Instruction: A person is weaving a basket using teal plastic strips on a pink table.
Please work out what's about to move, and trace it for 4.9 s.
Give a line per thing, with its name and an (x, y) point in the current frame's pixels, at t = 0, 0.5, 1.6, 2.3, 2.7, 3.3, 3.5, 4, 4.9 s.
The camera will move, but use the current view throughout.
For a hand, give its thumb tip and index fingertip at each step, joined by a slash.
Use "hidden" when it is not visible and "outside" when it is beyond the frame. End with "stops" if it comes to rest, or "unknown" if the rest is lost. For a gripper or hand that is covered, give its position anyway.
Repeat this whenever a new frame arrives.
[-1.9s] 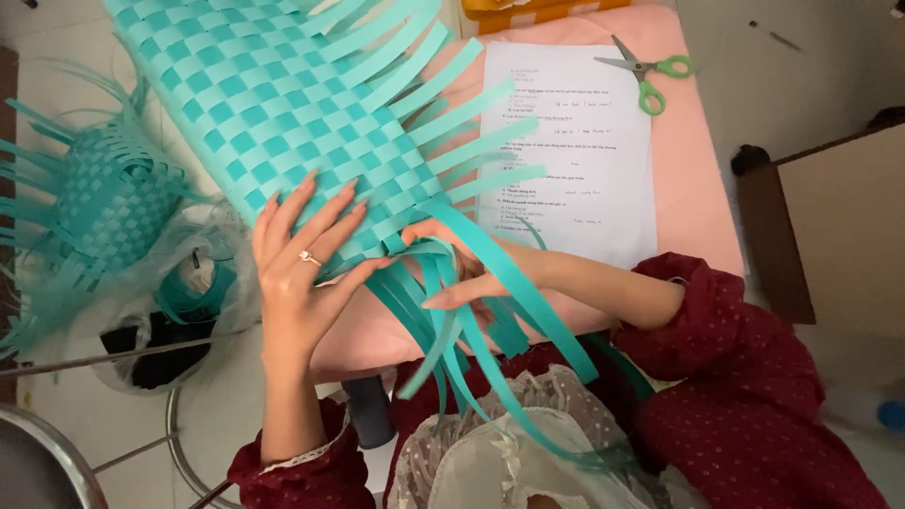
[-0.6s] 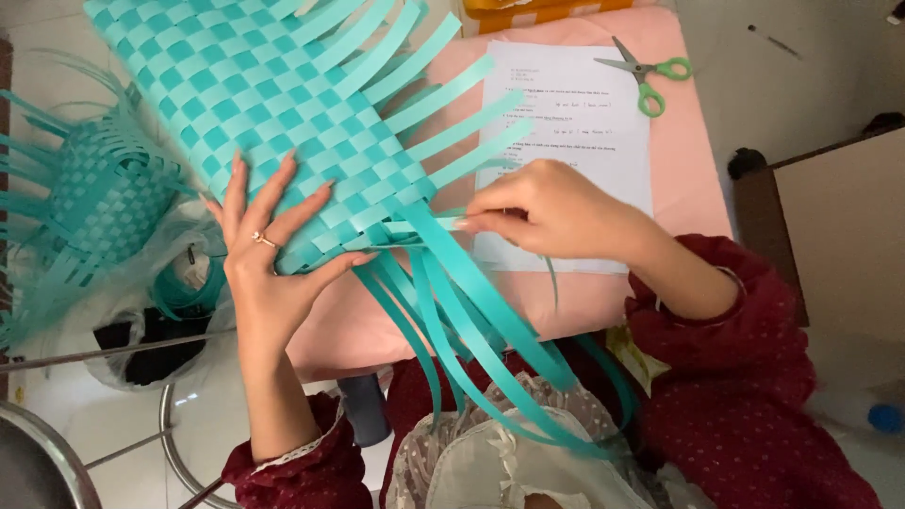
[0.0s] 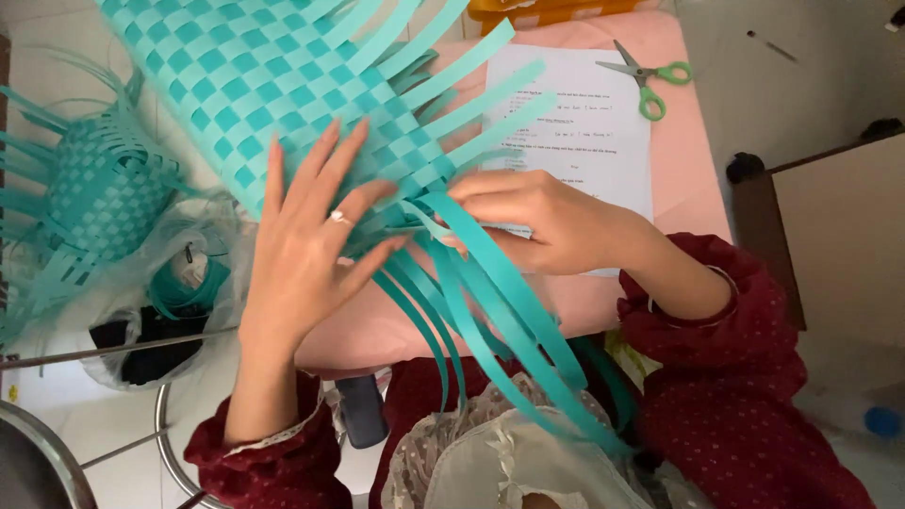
large teal woven basket: (280, 102) (268, 114) (249, 119) (248, 115) (247, 115) (243, 109) (249, 104) (246, 106) (253, 106)
left hand: (408, 231)/(393, 190) (403, 237)/(388, 215) (410, 227)/(413, 164) (385, 201)/(407, 176) (390, 207)/(406, 178) (383, 218)/(399, 191) (396, 226)/(405, 204) (382, 201)/(375, 177) (392, 226)/(335, 157)
right hand: (459, 240)/(459, 244) (466, 220)/(476, 237) (365, 203)/(325, 228) (429, 229)/(442, 177) (441, 196)/(459, 205) (407, 216)/(418, 211) (409, 227)/(383, 207) (539, 157)/(477, 182) (385, 147)/(344, 140)

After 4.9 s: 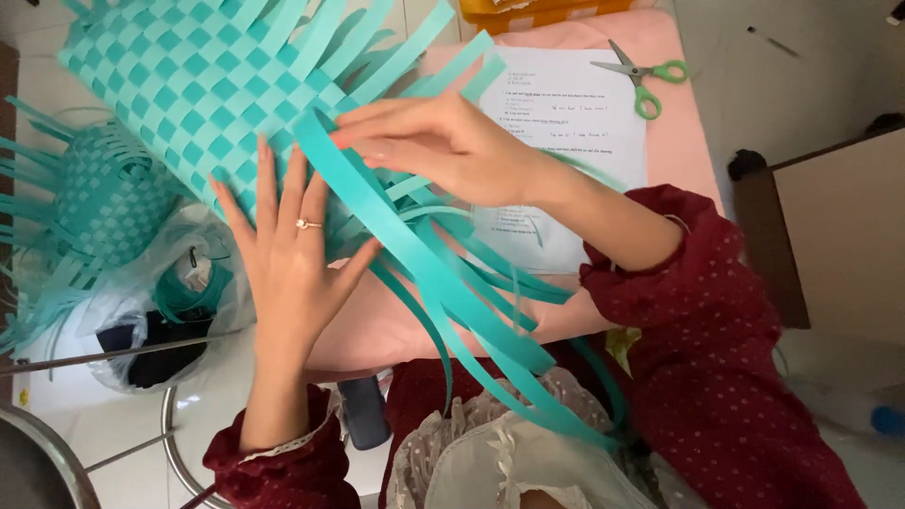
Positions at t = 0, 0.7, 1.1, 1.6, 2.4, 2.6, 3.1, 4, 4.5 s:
left hand: (383, 229)/(324, 161) (388, 207)/(390, 170) (397, 212)/(381, 201) (384, 210)/(380, 214) (407, 171)/(401, 133) (407, 178)/(420, 165) (413, 204)/(424, 190) (384, 151)/(329, 198) (393, 150)/(384, 139)
right hand: (370, 151)/(330, 145) (424, 208)/(385, 186) (445, 186)/(408, 168) (532, 205)/(477, 185) (512, 252)/(445, 217) (517, 206)/(437, 190) (461, 145)/(429, 128) (484, 157)/(444, 170) (401, 205)/(372, 166)

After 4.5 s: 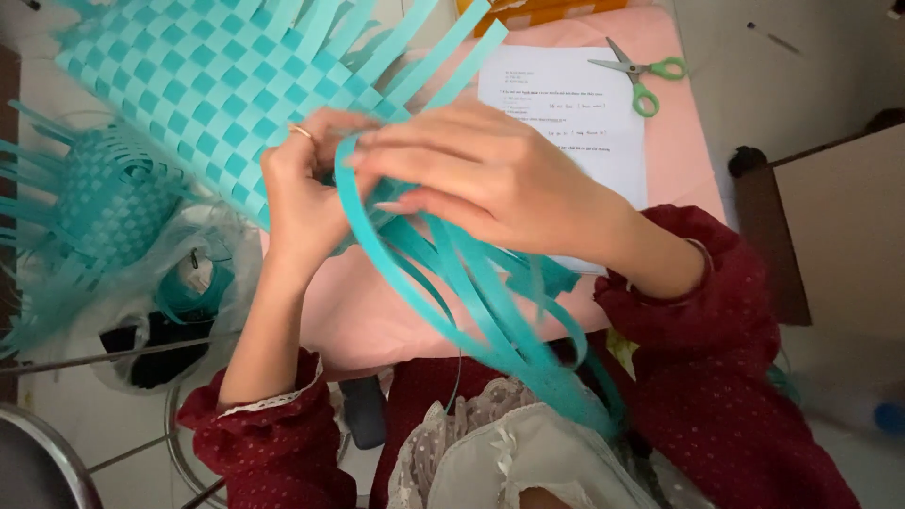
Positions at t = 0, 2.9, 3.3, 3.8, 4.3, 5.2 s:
large teal woven basket: (240, 110) (287, 195) (280, 158) (254, 137) (268, 168) (287, 205)
left hand: (385, 146)/(378, 135) (390, 136)/(298, 81) (375, 50)/(310, 39) (386, 65)/(352, 12) (423, 108)/(349, 2) (404, 119)/(391, 163)

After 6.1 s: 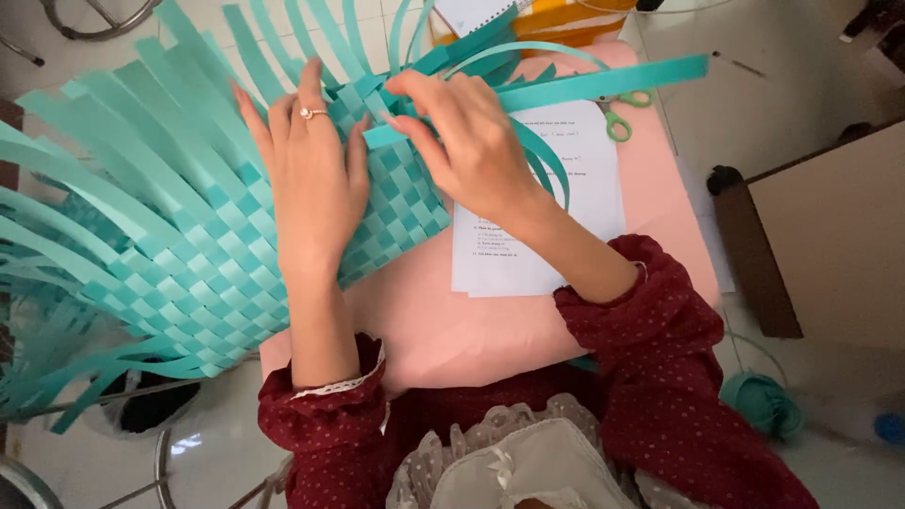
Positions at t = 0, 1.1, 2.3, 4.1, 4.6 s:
large teal woven basket: (269, 226) (263, 221) (249, 220) (230, 193) (228, 176)
left hand: (359, 113)/(313, 64) (313, 115)/(318, 71) (338, 119)/(332, 134) (336, 114)/(310, 122) (329, 106)/(290, 89)
right hand: (396, 110)/(393, 92) (393, 78)/(358, 75) (440, 98)/(400, 52) outside (460, 48)/(462, 26)

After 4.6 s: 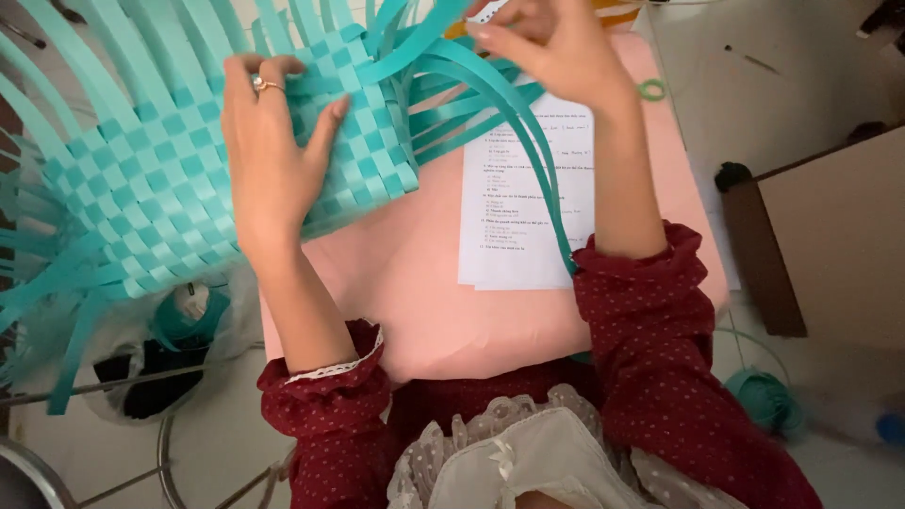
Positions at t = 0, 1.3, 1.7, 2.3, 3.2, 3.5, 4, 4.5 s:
large teal woven basket: (238, 163) (244, 159) (242, 167) (252, 153) (259, 167) (262, 165) (260, 160) (258, 158)
right hand: (476, 35)/(479, 12) (441, 91)/(446, 76) (436, 88)/(436, 71) (446, 88)/(438, 72) (456, 127)/(427, 87) (428, 85)/(421, 66) (367, 202)/(388, 81) (353, 190)/(385, 84)

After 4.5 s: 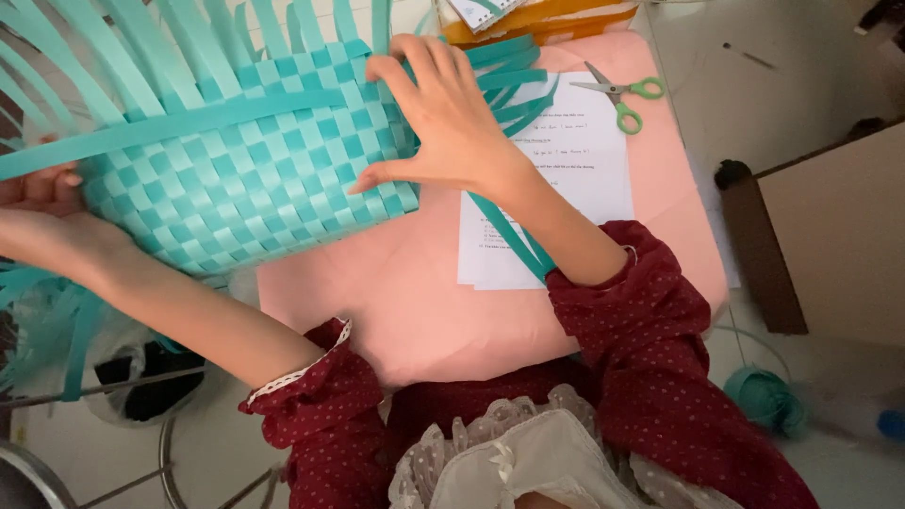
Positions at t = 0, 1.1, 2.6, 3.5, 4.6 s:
large teal woven basket: (252, 158) (250, 162) (252, 156) (248, 155) (227, 204)
left hand: outside/(30, 154) outside/(21, 153) outside/(21, 156) outside/(30, 158) (237, 67)/(55, 39)
right hand: (347, 190)/(377, 84) (342, 193)/(382, 96) (356, 199)/(392, 93) (321, 107)/(346, 64) (543, 53)/(570, 117)

